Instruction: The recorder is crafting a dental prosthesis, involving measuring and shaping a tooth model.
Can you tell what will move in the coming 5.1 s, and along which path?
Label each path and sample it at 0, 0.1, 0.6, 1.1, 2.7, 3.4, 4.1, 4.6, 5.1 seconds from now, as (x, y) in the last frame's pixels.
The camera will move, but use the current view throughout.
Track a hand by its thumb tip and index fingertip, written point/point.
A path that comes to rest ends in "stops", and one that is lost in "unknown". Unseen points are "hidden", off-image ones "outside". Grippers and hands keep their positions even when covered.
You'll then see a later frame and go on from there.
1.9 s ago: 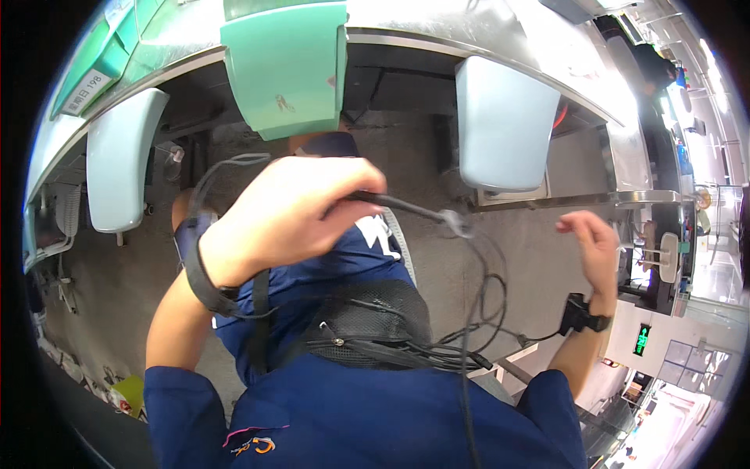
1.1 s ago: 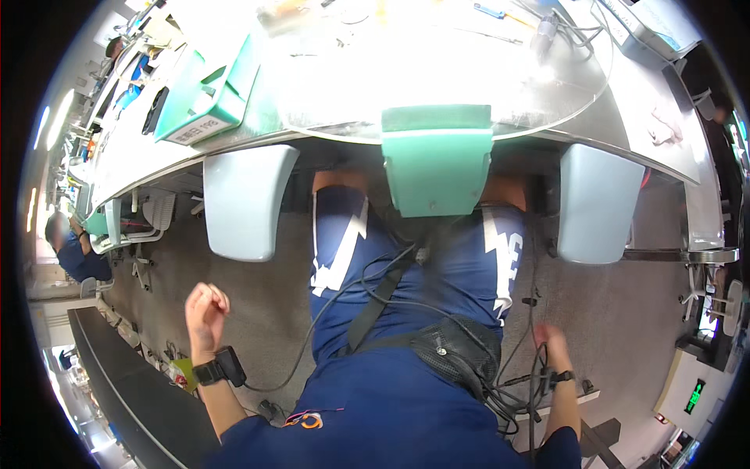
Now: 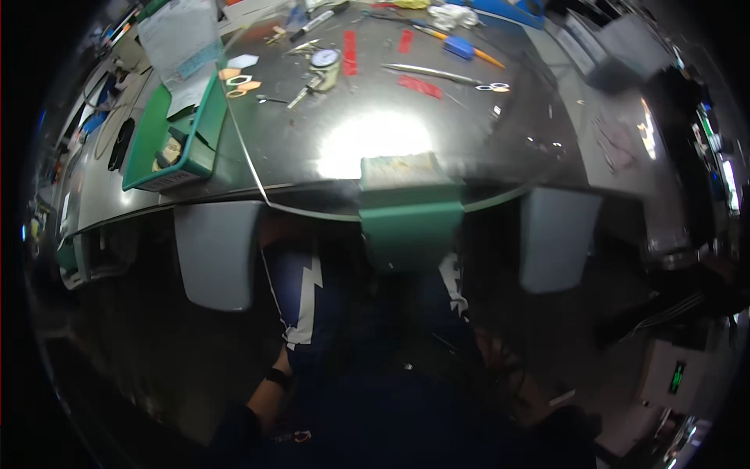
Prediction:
black cable: hidden hidden hidden hidden (362, 289) (378, 276) (362, 260) (362, 296) (383, 329)
left hand: (294, 327)/(313, 326) (302, 325)/(322, 325) (287, 280)/(299, 278) (246, 282)/(253, 281) (346, 319)/(344, 304) (380, 270)/(378, 266) (358, 264)/(357, 254) (332, 317)/(328, 312) (348, 341)/(341, 324)
right hand: (488, 333)/(476, 333) (496, 323)/(483, 322) (492, 316)/(480, 308) (532, 272)/(520, 264) (505, 278)/(503, 274) (488, 319)/(478, 293) (497, 276)/(495, 259) (561, 319)/(554, 303) (468, 343)/(473, 335)

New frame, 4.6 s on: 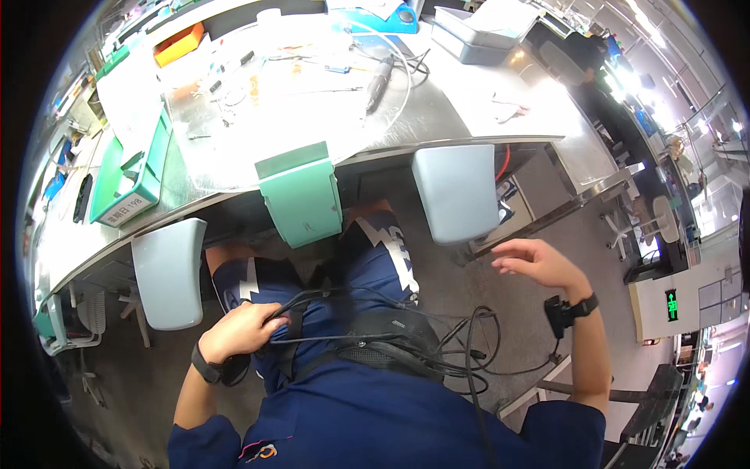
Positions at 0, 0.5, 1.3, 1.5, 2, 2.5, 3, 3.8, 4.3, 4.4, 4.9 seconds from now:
black cable: (307, 299) (340, 334) (393, 258) (394, 280) (371, 269) (354, 273) (359, 273) (417, 299) (406, 304) (390, 309) (396, 281)
left hand: (283, 323)/(280, 322) (309, 351)/(298, 337) (360, 305)/(356, 288) (395, 321)/(390, 282) (393, 294)/(378, 272) (379, 294)/(373, 275) (395, 319)/(374, 231) (392, 292)/(391, 291) (401, 302)/(395, 288) (378, 292)/(379, 276) (370, 273)/(369, 264)
right hand: (506, 264)/(494, 254) (430, 328)/(435, 322) (402, 314)/(402, 296) (396, 311)/(394, 294) (402, 290)/(396, 278) (420, 254)/(415, 252) (398, 279)/(389, 274) (412, 250)/(403, 248) (412, 233)/(404, 231) (424, 225)/(416, 228) (390, 280)/(403, 245)

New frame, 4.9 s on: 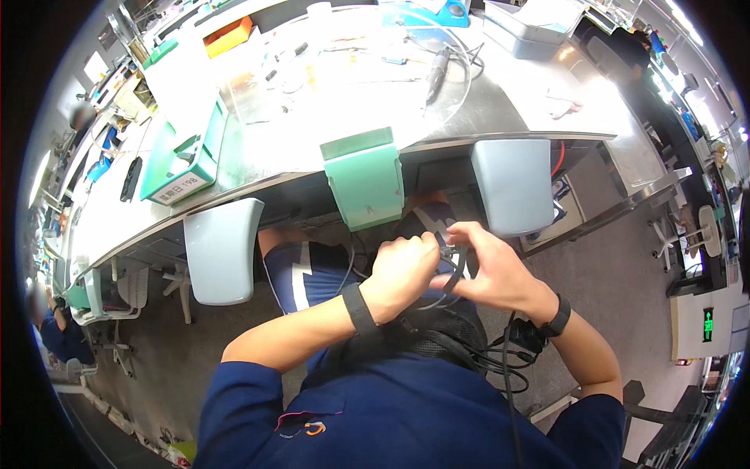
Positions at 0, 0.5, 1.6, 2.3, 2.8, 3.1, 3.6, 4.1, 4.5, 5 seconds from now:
black cable: (448, 270) (448, 263) (457, 252) (458, 259) (460, 256) (472, 260) (465, 269) (460, 261) (475, 272) (475, 271)
left hand: (422, 261)/(421, 252) (442, 273)/(437, 249) (450, 226)/(441, 227) unknown
right hand: (442, 267)/(456, 233) (457, 257)/(456, 241) (469, 228)/(466, 232) (478, 245)/(479, 240) (466, 268)/(466, 253) (470, 272)/(474, 244) (476, 268)/(475, 275) (490, 240)/(500, 252) (487, 239)/(498, 256) (491, 246)/(496, 242)

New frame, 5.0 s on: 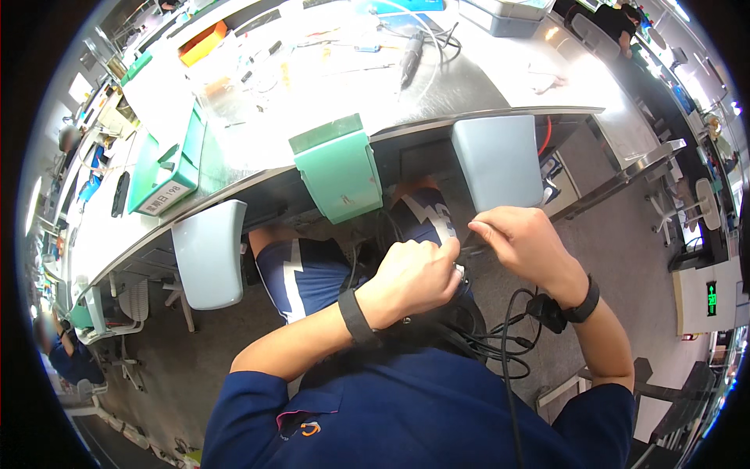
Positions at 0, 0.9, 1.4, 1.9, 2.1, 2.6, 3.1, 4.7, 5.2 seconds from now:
black cable: (464, 256) (438, 269) (451, 248) (450, 245) (454, 244) (459, 261) (469, 272) (499, 252) (497, 271)
left hand: (451, 270)/(437, 261) (457, 251)/(457, 251) (442, 266)/(442, 255) (440, 256)/(433, 240) (444, 255)/(443, 236) (459, 269)/(454, 241) (448, 286)/(451, 267) (390, 270)/(376, 212) (444, 277)/(453, 221)
right hand: (478, 228)/(482, 224) (463, 290)/(460, 264) (474, 269)/(462, 257) (464, 273)/(467, 261) (465, 264)/(473, 255) (474, 238)/(473, 231) (465, 246)/(472, 247) (523, 242)/(521, 229) (512, 264)/(514, 255)

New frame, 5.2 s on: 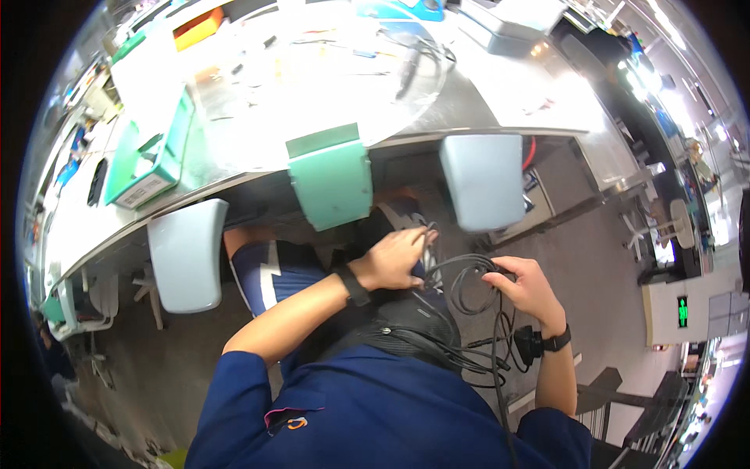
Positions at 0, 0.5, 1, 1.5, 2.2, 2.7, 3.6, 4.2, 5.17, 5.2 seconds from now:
black cable: (475, 281) (469, 310) hidden hidden hidden hidden hidden hidden hidden hidden
dental model on black articulator: (149, 152) (149, 152) (149, 152) (149, 152) (149, 152) (149, 152) (149, 152) (195, 133) (295, 119) (300, 120)
left hand: (421, 285)/(433, 231) (170, 369)/(181, 342) (247, 126)/(250, 129) (255, 149)/(257, 154) (282, 139)/(281, 151) (193, 128)/(195, 128) (152, 130)/(150, 131) (190, 157)/(188, 125) (278, 145)/(273, 91) (287, 144)/(282, 93)
right hand: (490, 276)/(492, 266) (571, 227)/(569, 222) (414, 58)/(402, 66) (450, 71)/(439, 74) (375, 58)/(374, 66) (373, 95)/(372, 95) (356, 100)/(361, 107) (341, 108)/(345, 112) (335, 143)/(315, 82) (337, 148)/(315, 85)

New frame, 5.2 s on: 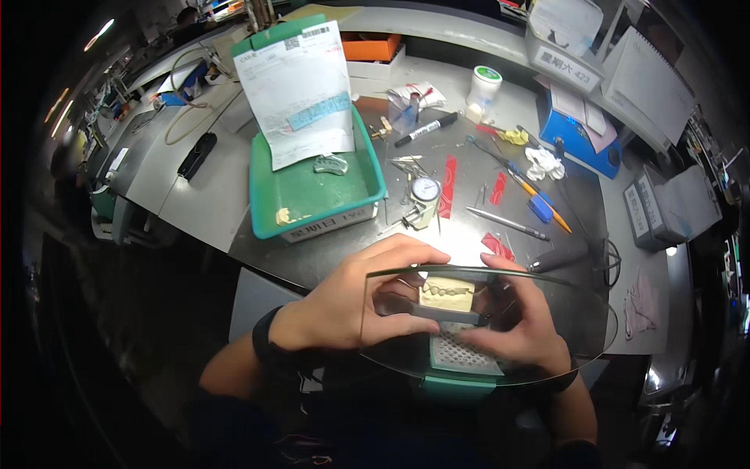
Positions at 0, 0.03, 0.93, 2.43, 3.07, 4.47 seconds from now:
dental model on black articulator: (448, 295) (451, 296) (473, 285) (473, 288) (503, 264) (454, 234)
orange-handled tool: (541, 203) (541, 203) (541, 203) (541, 203) (541, 203) (582, 186)
left hand: (420, 328)/(443, 261) (430, 333)/(451, 264) (442, 316)/(438, 266) (443, 308)/(453, 282) (437, 306)/(444, 278) (436, 292)/(442, 234)
right hand: (469, 334)/(486, 258) (468, 334)/(484, 260) (472, 324)/(510, 261) (474, 318)/(498, 266) (565, 279)/(553, 241) (603, 189)/(602, 189)

